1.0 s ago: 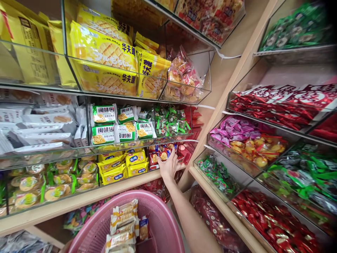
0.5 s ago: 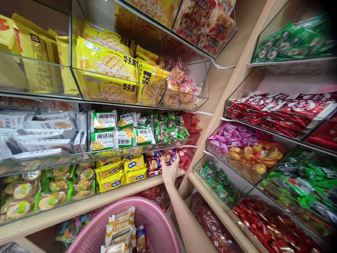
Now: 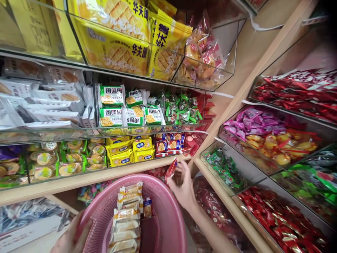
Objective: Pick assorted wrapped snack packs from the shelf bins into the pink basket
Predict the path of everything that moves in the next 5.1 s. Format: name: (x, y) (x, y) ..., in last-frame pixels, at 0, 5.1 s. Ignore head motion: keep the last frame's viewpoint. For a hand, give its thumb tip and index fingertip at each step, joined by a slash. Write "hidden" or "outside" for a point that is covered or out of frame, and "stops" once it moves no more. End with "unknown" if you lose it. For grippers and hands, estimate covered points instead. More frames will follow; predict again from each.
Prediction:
right hand: (170, 177)/(181, 159) (162, 193)/(156, 177)

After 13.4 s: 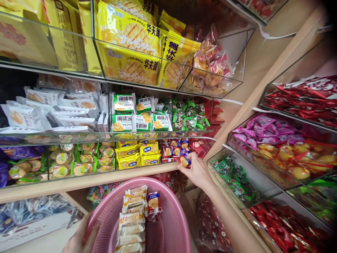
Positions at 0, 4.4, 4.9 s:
red and blue biscuit pack: (184, 161) (151, 197) (151, 197)
red and blue biscuit pack: hidden (176, 178) (158, 193)
right hand: (180, 165)/(186, 159) (181, 177)/(180, 178) (163, 191)/(164, 189)

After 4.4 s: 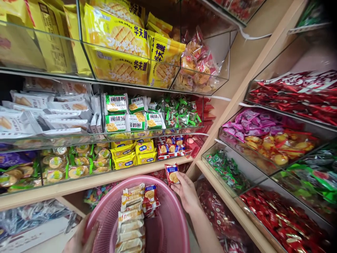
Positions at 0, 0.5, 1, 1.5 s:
pink plastic basket: (137, 221) (137, 223) (137, 228) (136, 229)
red and blue biscuit pack: (172, 174) (155, 190) (151, 192) (149, 192)
right hand: (176, 173)/(175, 174) (160, 188)/(161, 186) (157, 188)/(158, 185) (154, 190)/(154, 180)

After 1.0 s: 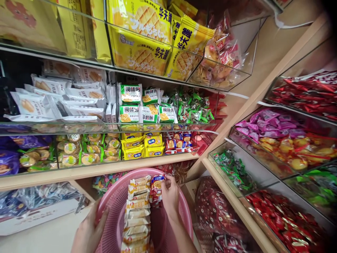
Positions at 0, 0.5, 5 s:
pink plastic basket: (143, 214) (142, 215) (136, 228)
right hand: (164, 180)/(165, 177) (161, 181)/(161, 173) outside/(145, 240)

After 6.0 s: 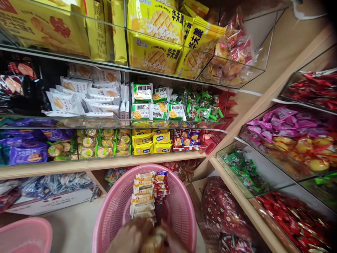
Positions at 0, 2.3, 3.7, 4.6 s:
bunch of white and orange snack packs: (153, 240) (145, 251) stops
left hand: (147, 232)/(151, 216) (136, 236)/(137, 229) (144, 250)/(147, 240) (144, 241)/(146, 241)
right hand: (161, 218)/(151, 227) (151, 248)/(152, 229) (153, 247)/(154, 230) (147, 249)/(151, 235)

